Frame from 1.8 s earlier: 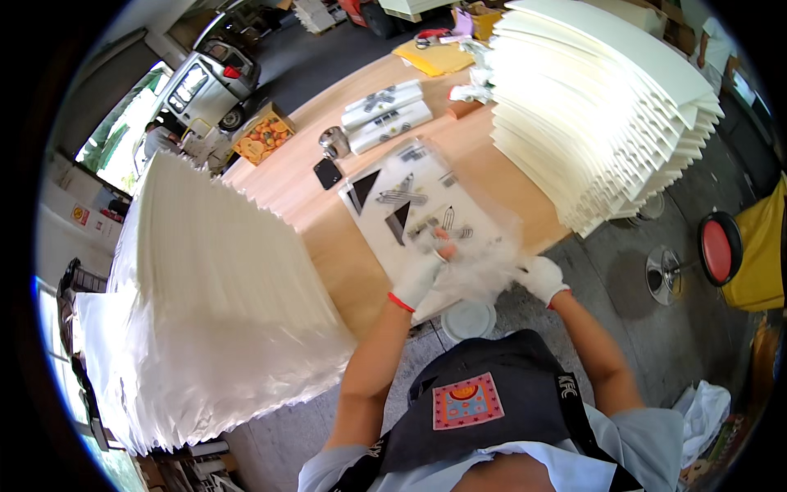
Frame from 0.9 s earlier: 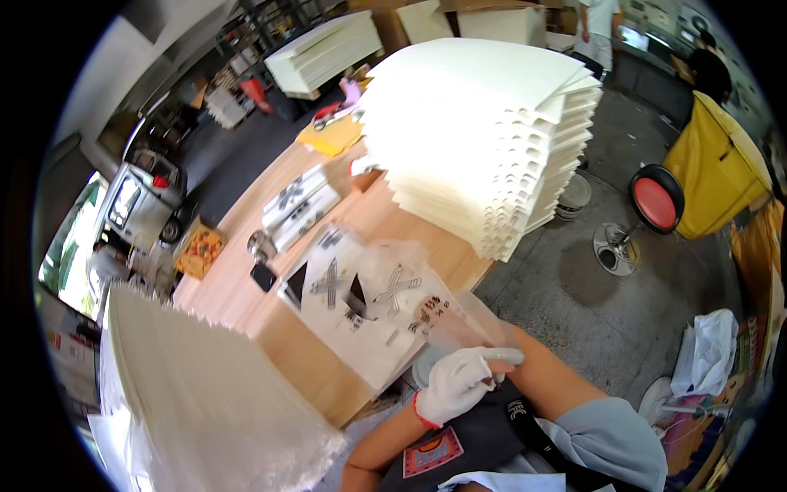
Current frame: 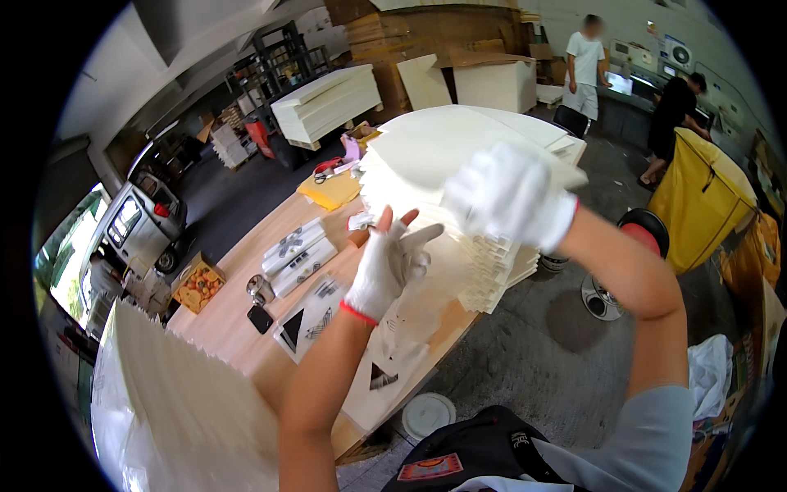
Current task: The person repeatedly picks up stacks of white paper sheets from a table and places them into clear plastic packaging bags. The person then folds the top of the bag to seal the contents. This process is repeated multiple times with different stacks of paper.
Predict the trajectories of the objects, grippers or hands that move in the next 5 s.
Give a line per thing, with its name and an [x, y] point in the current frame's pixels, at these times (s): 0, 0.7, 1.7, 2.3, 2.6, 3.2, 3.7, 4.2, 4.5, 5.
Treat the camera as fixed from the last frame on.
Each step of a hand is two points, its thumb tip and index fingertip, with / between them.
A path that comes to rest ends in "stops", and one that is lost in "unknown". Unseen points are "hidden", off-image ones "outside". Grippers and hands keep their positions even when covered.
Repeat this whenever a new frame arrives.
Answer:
clear printed plastic bag: [406, 322] [363, 317] [357, 335] [374, 366] [384, 375] [393, 391] [363, 376] [386, 375] [366, 370] [69, 365]
bundle of white paper sheets: [461, 145] [433, 213] [402, 338] [398, 382] [400, 390] [394, 391] [363, 368] [380, 366] [366, 365] [64, 337]
left hand: [396, 217]/[418, 220] [444, 327]/[426, 269] [436, 361]/[444, 339] [429, 419]/[430, 417] [388, 448]/[382, 452] [378, 458]/[374, 461] [408, 427]/[415, 425] [373, 445]/[378, 450] [351, 407]/[352, 408] unknown
right hand: [465, 207]/[469, 201] [430, 269]/[435, 252] [411, 347]/[399, 328] [455, 371]/[450, 350] [475, 394]/[489, 392] [450, 387]/[445, 393] [408, 373]/[409, 374] [481, 398]/[483, 399] [432, 388]/[425, 386] [115, 324]/[127, 345]

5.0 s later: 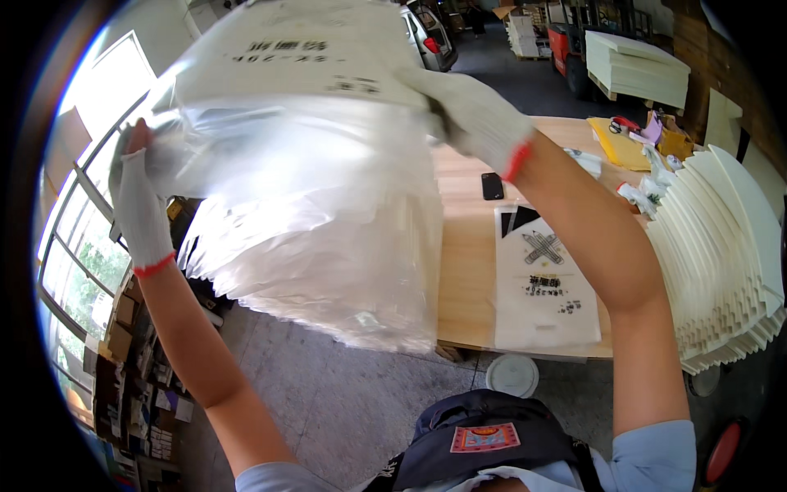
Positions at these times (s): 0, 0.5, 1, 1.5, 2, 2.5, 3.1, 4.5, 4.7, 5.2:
clear printed plastic bag: [545, 273] [545, 273] [585, 269] [599, 282] [625, 285] [713, 306] [658, 297] [651, 261] [653, 243] [605, 256]
bundle of white paper sheets: [750, 209] [750, 209] [750, 209] [750, 209] [750, 209] [750, 209] [770, 231] [604, 341] [592, 337] [561, 323]
left hand: [132, 146]/[145, 123] [267, 321]/[259, 312] [534, 336]/[533, 324] [547, 306]/[547, 304] [560, 259]/[565, 255] [612, 418]/[627, 415] [676, 265]/[680, 260] [582, 348]/[613, 321] [546, 370]/[568, 356] [561, 349]/[569, 343]
right hand: [404, 74]/[396, 101] [455, 154]/[454, 187] [590, 380]/[580, 387] [576, 350]/[568, 357] [590, 347]/[596, 357] [577, 341]/[582, 332] [763, 285]/[768, 276] [609, 344]/[609, 332] [604, 315]/[594, 308] [553, 372]/[565, 358]

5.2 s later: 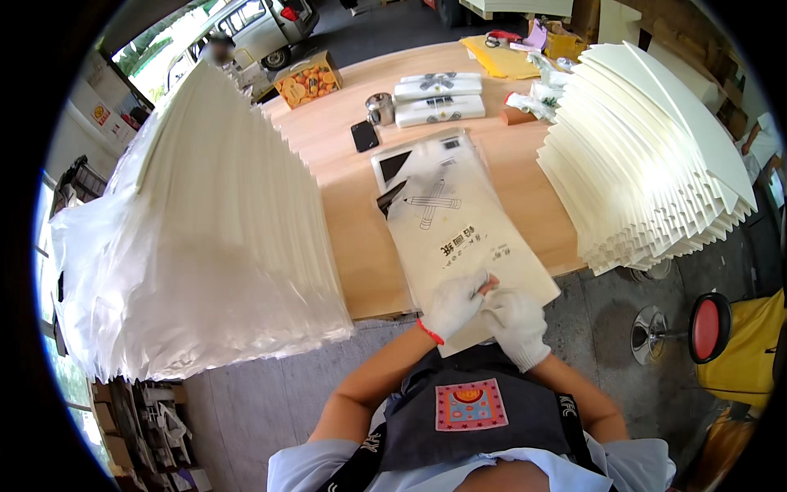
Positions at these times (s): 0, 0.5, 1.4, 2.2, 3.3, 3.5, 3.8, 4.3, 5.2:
clear printed plastic bag: [453, 234] [455, 269] [451, 257] [136, 176] hidden hidden hidden hidden hidden
bundle of white paper sheets: [473, 264] [461, 285] [448, 251] [144, 156] hidden hidden hidden hidden hidden
clear printed plastic bag: hidden hidden hidden [440, 244] [484, 226] [504, 224] [506, 208] [585, 262] [454, 229]
left hand: [486, 288]/[493, 280] [414, 347]/[404, 349] [419, 305]/[420, 305] [101, 306]/[100, 305] [454, 253]/[457, 256] [459, 241]/[460, 242] [440, 186]/[441, 178] [560, 356]/[584, 348] [536, 291]/[544, 288]
right hand: [486, 317]/[493, 298] [528, 335]/[538, 338] [513, 296]/[508, 295] [161, 126]/[202, 151] [518, 307]/[510, 315] [485, 252]/[479, 262] [506, 261]/[510, 273] [499, 281]/[504, 268] [710, 169]/[719, 154]

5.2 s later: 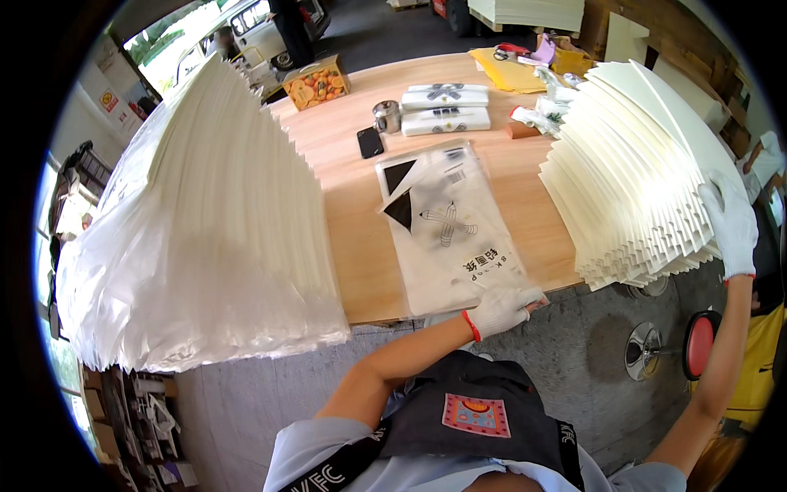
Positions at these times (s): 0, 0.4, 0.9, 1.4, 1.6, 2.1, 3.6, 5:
clear printed plastic bag: [457, 240] [440, 241] [511, 248] [491, 283] [490, 250] [443, 232] [455, 276] [181, 135]
bundle of white paper sheets: [689, 129] [682, 122] [678, 152] [624, 217] [617, 211] [501, 263] [455, 290] [161, 118]
left hand: [533, 304]/[541, 302] [536, 305]/[543, 302] [645, 195]/[651, 195] [579, 224]/[572, 194] [588, 314]/[599, 245] [514, 276]/[532, 235] [408, 369]/[397, 371] unknown
right hand: [710, 189]/[719, 174] [725, 191]/[721, 168] [695, 247]/[702, 222] [691, 255]/[684, 223] [616, 265]/[620, 243] [552, 309]/[558, 301] [519, 381]/[528, 381] [311, 99]/[307, 113]

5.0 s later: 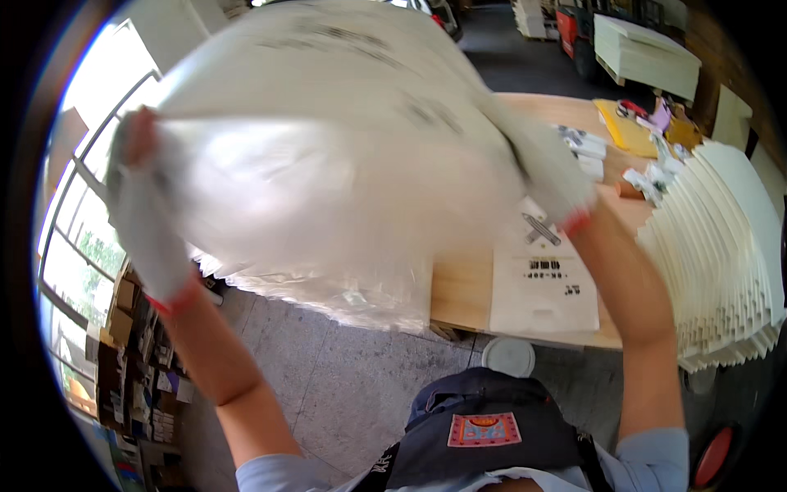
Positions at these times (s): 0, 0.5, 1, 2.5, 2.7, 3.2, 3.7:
left hand: [139, 156]/[142, 121] [376, 350]/[363, 336] [518, 234]/[518, 221] [508, 228]/[511, 225] [507, 218]/[501, 204] [520, 221]/[519, 221] [525, 237]/[520, 236]
right hand: [477, 111]/[466, 120] [560, 195]/[555, 193] [611, 313]/[622, 296] unknown

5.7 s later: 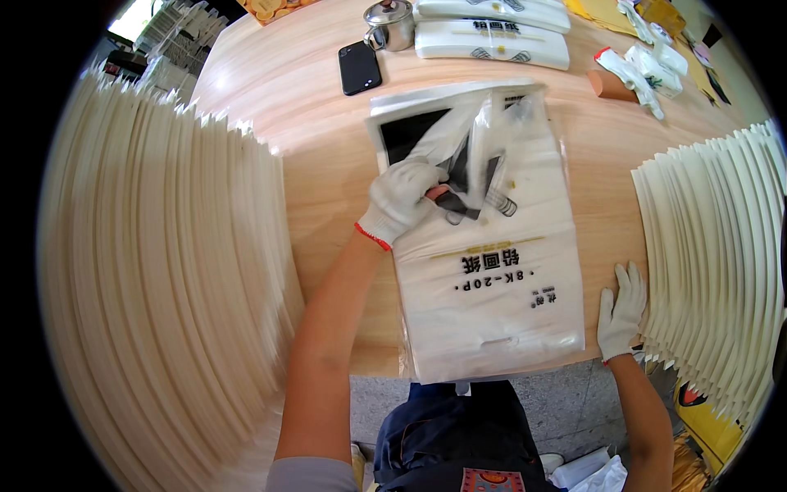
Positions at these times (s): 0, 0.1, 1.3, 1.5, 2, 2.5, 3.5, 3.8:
left hand: [441, 186]/[439, 181] [438, 187]/[435, 181] [415, 162]/[411, 148] [384, 155]/[387, 149] [399, 166]/[386, 138] [438, 243]/[451, 206] [426, 184]/[428, 177] [406, 160]/[409, 159]

